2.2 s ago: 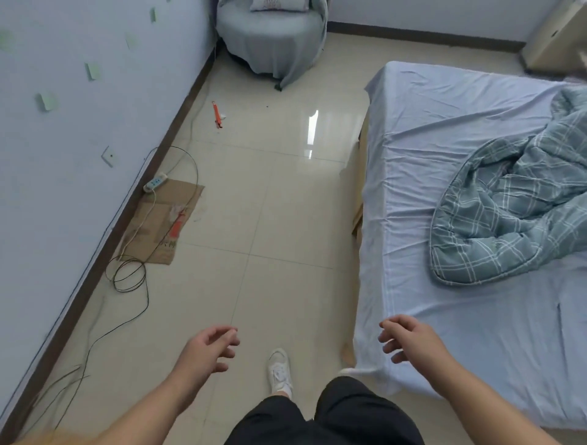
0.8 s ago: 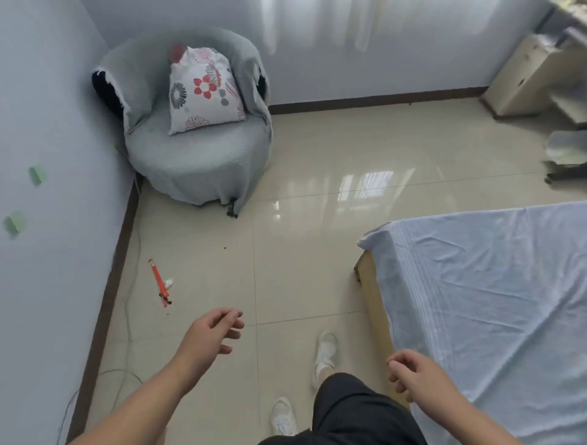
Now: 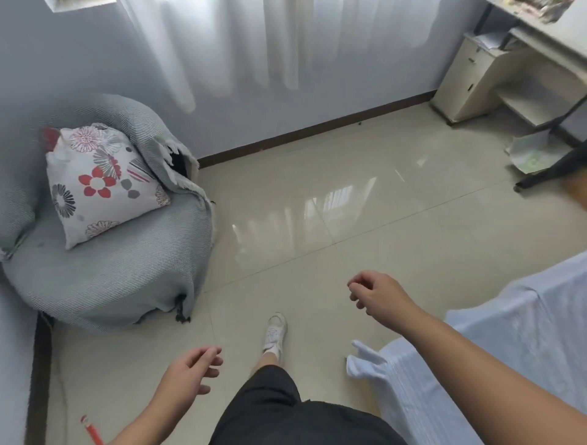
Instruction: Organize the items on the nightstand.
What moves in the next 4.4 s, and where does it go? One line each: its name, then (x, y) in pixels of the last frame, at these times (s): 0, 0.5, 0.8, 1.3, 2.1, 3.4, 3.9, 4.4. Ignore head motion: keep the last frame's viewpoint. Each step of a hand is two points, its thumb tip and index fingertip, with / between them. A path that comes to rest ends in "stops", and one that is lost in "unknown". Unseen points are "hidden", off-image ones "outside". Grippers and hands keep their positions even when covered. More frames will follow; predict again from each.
left hand: (211, 352)/(220, 355) (314, 169)/(317, 175) (397, 129)/(398, 136) (456, 93)/(456, 99) outside outside outside outside
right hand: (354, 288)/(349, 292) (409, 244)/(401, 248) (469, 229)/(461, 231) (555, 129)/(546, 132) outside outside outside outside

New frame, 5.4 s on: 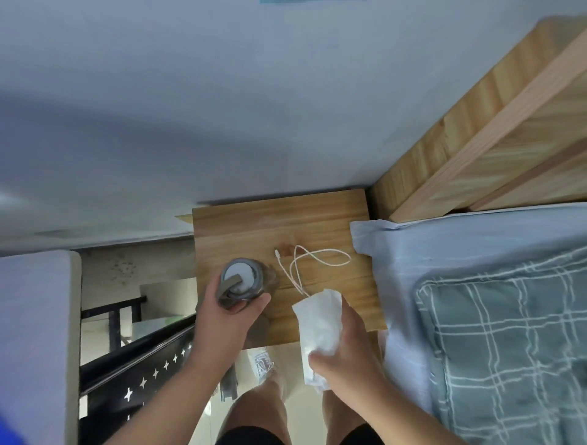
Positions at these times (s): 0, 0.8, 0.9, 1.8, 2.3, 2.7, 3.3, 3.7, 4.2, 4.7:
gray water bottle with strap: (243, 280) (258, 196) (262, 199) (275, 205) stops
white tissue pack: (321, 335) (343, 201) (343, 201) (346, 206) stops
gray-brown glasses case: (258, 330) (258, 330) (258, 330) (258, 330) (228, 312) (323, 262) (323, 217) (305, 221) (307, 224) (312, 222)
white USB cable: (305, 263) (305, 263) (305, 263) (305, 263) (305, 263) (305, 263) (291, 275) (262, 306) (268, 295) (284, 306)
left hand: (269, 299)/(246, 269) (281, 209)/(251, 189) (284, 212)/(256, 193) (203, 315)/(209, 303) (229, 363)/(236, 354) (290, 281)/(292, 283) (283, 274)/(288, 283) (250, 309)/(257, 327) (249, 287)/(265, 282) (246, 269)/(271, 265)
right hand: (313, 355)/(334, 297) (329, 216)/(365, 181) (330, 217)/(360, 186) (293, 308)/(292, 309) (240, 338)/(249, 305) (323, 299)/(336, 264) (307, 244)/(334, 226) (289, 239)/(320, 230) (312, 248)/(325, 252) (325, 300)/(280, 337)

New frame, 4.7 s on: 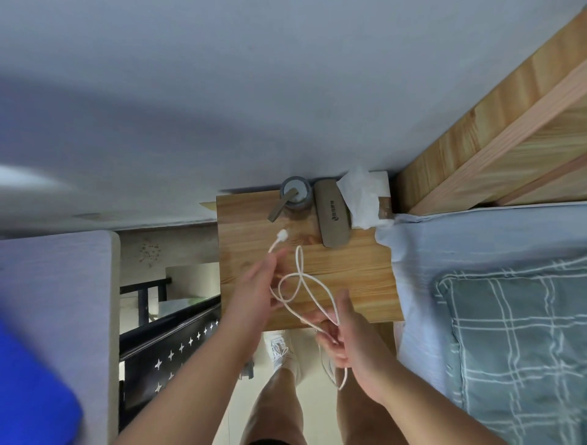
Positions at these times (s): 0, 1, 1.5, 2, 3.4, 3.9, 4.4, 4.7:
white USB cable: (304, 292) (307, 280) (329, 278) (289, 267) (303, 271) (313, 275) (302, 277) (334, 295)
left hand: (268, 256)/(291, 253) (278, 218)/(285, 203) (342, 311)/(325, 307) (272, 224)/(289, 231) (260, 221)/(307, 290) (297, 252)/(314, 287) (314, 251)/(317, 272) (362, 299)/(346, 326)
right hand: (344, 288)/(298, 322) (291, 283)/(288, 282) (318, 288)/(323, 287) (296, 300)/(301, 319) (315, 315)/(341, 314) (325, 282)/(333, 296) (332, 299)/(351, 316) (333, 277)/(348, 289)

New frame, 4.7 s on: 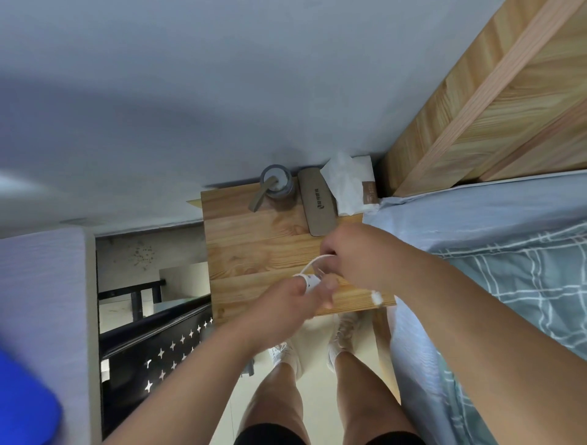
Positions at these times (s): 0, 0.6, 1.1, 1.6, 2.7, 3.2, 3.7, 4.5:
white USB cable: (311, 276) (285, 272) (285, 279) (291, 264) (289, 256) (295, 272) (300, 274) (292, 274)
left hand: (340, 279)/(329, 310) (276, 244)/(267, 264) (287, 252)/(273, 277) (284, 235)/(294, 273) (263, 224)/(289, 266) (276, 234)/(299, 240) (316, 279)/(308, 248) (271, 251)/(294, 263)
right hand: (315, 262)/(330, 272) (293, 286)/(311, 277) (289, 307)/(292, 270) (303, 272)/(303, 257) (296, 262)/(290, 259) (298, 266)/(293, 269) (315, 270)/(308, 280) (307, 264)/(301, 257)

